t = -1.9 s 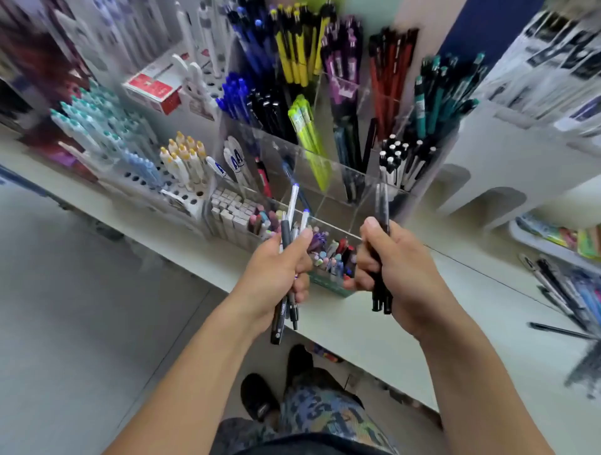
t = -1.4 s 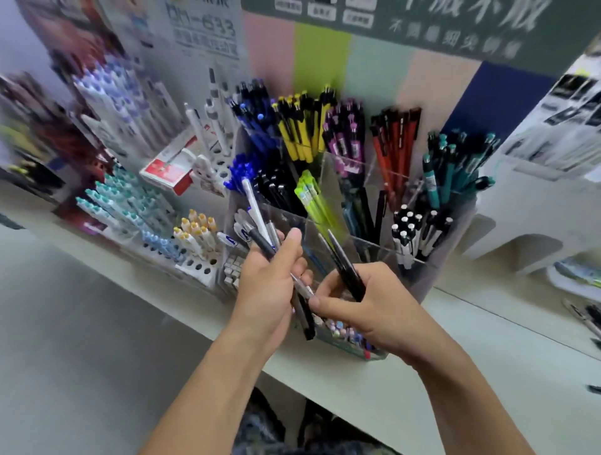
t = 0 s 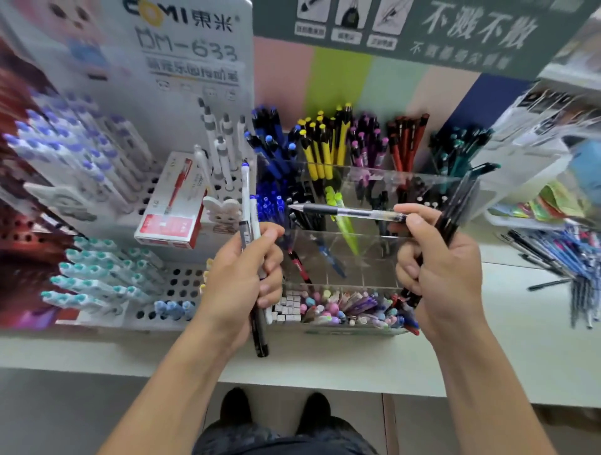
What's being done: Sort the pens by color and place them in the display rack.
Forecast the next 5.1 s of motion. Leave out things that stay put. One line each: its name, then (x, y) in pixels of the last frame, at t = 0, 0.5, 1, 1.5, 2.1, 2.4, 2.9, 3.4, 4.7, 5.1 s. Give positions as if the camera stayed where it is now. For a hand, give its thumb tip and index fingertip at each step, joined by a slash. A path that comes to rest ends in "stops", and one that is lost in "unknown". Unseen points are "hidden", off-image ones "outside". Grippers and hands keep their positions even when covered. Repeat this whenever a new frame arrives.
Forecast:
bunch of black pens: (443, 235) (489, 261) (525, 265) (460, 262) (398, 278) (476, 287) (461, 260) (386, 264) (280, 246) (302, 243)
clear gel pen with black grip: (349, 213) (413, 259) (441, 261) (429, 280) (456, 293) hidden hidden hidden hidden hidden
silver pen with black cap: (254, 291) (302, 310) (321, 322) (346, 307) (331, 274) (391, 270) (418, 280) stops
pair of white pens with blue tips: (250, 220) (333, 238) (351, 261) (360, 262) (302, 233) (319, 251) (348, 290) (344, 290) (274, 265) (265, 258)
left hand: (271, 229)/(280, 234) (364, 259)/(360, 252) (376, 270)/(378, 282) (370, 250)/(371, 278) (321, 207)/(326, 245) (323, 247)/(333, 262) (367, 288)/(372, 261) (351, 286)/(356, 289) (282, 293)/(294, 291) (285, 293)/(284, 265)
right hand: (409, 216)/(395, 210) (449, 248)/(442, 234) (479, 246)/(474, 235) (444, 271)/(442, 268) (358, 307)/(367, 292) (441, 271)/(433, 270) (439, 269)/(447, 265) (361, 251)/(352, 272) (276, 264)/(280, 269) (278, 256)/(288, 258)

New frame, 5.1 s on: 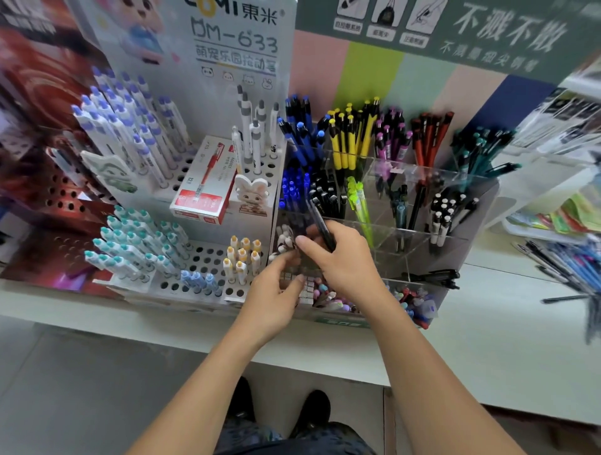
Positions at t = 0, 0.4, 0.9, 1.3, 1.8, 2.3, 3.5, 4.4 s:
bunch of black pens: (322, 228) (348, 282) (405, 236) (409, 238) (377, 170) (350, 184) hidden hidden
left hand: (302, 274)/(302, 249) (335, 237)/(337, 244) (372, 229)/(374, 239) (375, 245)/(376, 263) (350, 238)/(357, 210) (317, 224)/(320, 213) (546, 340)/(545, 342) (566, 297)/(591, 261)
right hand: (298, 237)/(307, 241) (332, 282)/(333, 299) (450, 227)/(439, 213) (432, 217)/(427, 208) (389, 149)/(406, 115) (361, 150)/(363, 130) (583, 346)/(575, 344) outside

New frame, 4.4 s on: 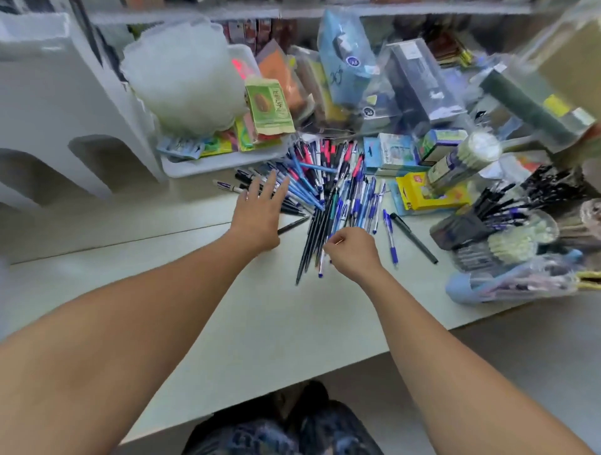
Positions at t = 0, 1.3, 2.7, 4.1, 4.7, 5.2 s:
bunch of white pens with blue clips: hidden (247, 211) outside outside outside outside
slim black pen: hidden (244, 198) outside hidden hidden outside
light blue pen: hidden (249, 185) outside hidden hidden outside
left hand: (271, 234)/(284, 177) (249, 213)/(247, 217) outside unknown
right hand: (330, 247)/(326, 253) (293, 249)/(304, 260) outside unknown

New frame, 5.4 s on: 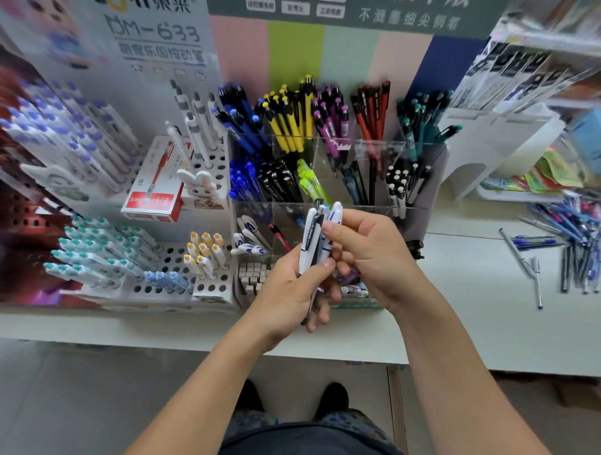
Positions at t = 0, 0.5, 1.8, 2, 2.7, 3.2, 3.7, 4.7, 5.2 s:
bunch of white pens with blue clips: (327, 239) (340, 255) (320, 251) (303, 242) (271, 220) (248, 236) stops
white pen with black grip: (307, 246) (279, 240) (261, 259) (271, 262) (224, 254) (225, 254) (340, 240) hidden hidden
slim black pen: (315, 258) (284, 225) (256, 258) (267, 253) (215, 255) (219, 253) (320, 220) (380, 221) (382, 226)
light blue pen: (319, 246) hidden (268, 232) (277, 235) (223, 239) (271, 230) (326, 220) (376, 228) (374, 230)
left hand: (333, 258)/(337, 267) (281, 248)/(276, 254) (286, 262)/(288, 273) (296, 276)/(300, 269) (235, 261)/(243, 260) (235, 268)/(243, 256) (321, 236)/(327, 250) (371, 235)/(392, 223) (377, 236)/(388, 229)
right hand: (322, 223)/(314, 234) (323, 209)/(327, 232) (314, 206)/(314, 221) (309, 204)/(311, 226) (263, 204)/(265, 217) (253, 247)/(248, 215) (337, 226)/(329, 232) (434, 176)/(451, 141) (396, 210)/(402, 203)

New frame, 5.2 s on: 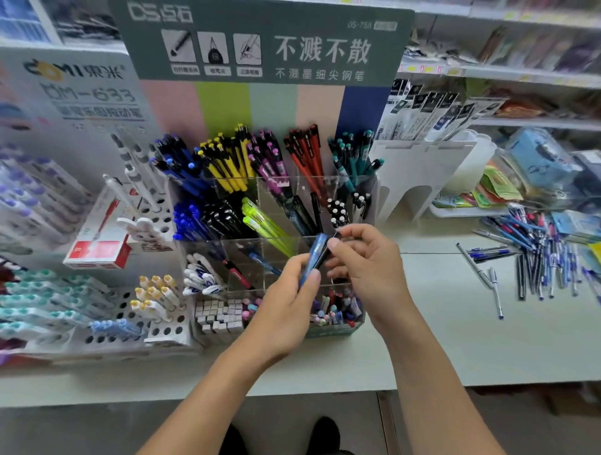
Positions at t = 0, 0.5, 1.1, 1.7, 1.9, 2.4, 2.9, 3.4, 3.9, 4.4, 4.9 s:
slim black pen: (319, 256) (258, 204) (225, 205) hidden hidden hidden hidden hidden hidden hidden hidden
light blue pen: (312, 261) (225, 273) (212, 278) (301, 245) (280, 258) (275, 269) hidden hidden hidden hidden hidden
pile of assorted pens: (531, 244) (531, 244) (531, 244) (531, 244) (531, 244) (531, 244) (531, 244) (531, 244) (516, 255) (513, 260) (519, 264)
white pen with blue clip: (496, 293) (496, 293) (496, 293) (496, 293) (496, 293) (496, 293) (496, 293) (496, 293) (482, 265) (479, 263) hidden
white pen with blue tip: (474, 265) (474, 265) (474, 265) (474, 265) (474, 265) (474, 265) (474, 265) (474, 265) (474, 265) (474, 248) (477, 242)
left hand: (315, 266)/(326, 259) (224, 251)/(231, 248) (211, 258)/(223, 248) (245, 291)/(232, 283) (252, 288)/(249, 280) (283, 290)/(285, 291) (537, 318)/(502, 297) (531, 294)/(489, 258) (484, 279)/(475, 261) (484, 273)/(461, 257) (504, 258)/(472, 239)
right hand: (332, 240)/(336, 233) (280, 178)/(289, 167) (229, 210)/(230, 199) (315, 231)/(313, 215) (290, 244)/(285, 226) (293, 259)/(292, 262) (552, 315)/(554, 311) (564, 263)/(577, 247) (516, 216)/(524, 212) (508, 235)/(517, 220) (505, 239)/(505, 221)

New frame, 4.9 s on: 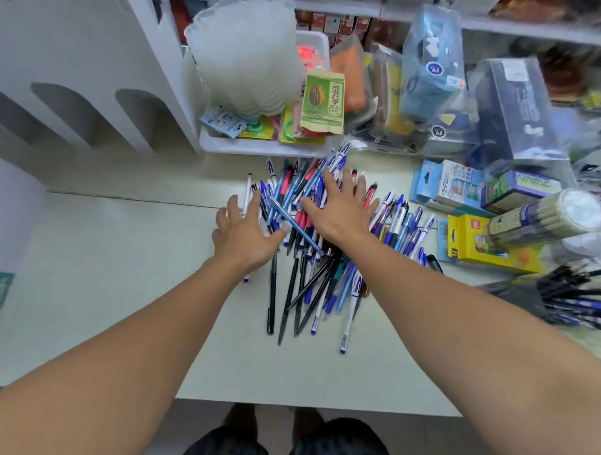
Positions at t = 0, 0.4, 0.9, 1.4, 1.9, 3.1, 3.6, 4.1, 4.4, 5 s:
pile of assorted pens: (324, 235) (320, 235) (322, 247) (324, 243) (316, 238) (322, 229) stops
bunch of black and blue pens: hidden hidden hidden hidden hidden (223, 312) (178, 339) outside outside outside
gray pen with black cap: (434, 264) (434, 264) (434, 264) (416, 296) hidden (376, 294) (376, 294) (376, 294) hidden hidden
clear pen with blue grip: (418, 288) (418, 288) (418, 288) (375, 298) hidden hidden hidden hidden hidden hidden
white pen with blue tip: (247, 195) (249, 190) (241, 213) (221, 229) (221, 229) hidden hidden hidden hidden hidden
left hand: (284, 224)/(254, 190) (283, 241)/(263, 201) (259, 255)/(235, 225) (309, 295)/(255, 254) (300, 295)/(243, 257) (262, 278)/(250, 284) (210, 292)/(205, 296) outside outside outside
right hand: (303, 195)/(328, 167) (301, 189)/(330, 163) (318, 212)/(343, 185) (379, 267)/(427, 277) (328, 281)/(347, 277) (255, 306)/(262, 319) (242, 246)/(246, 277) (4, 234)/outside outside outside

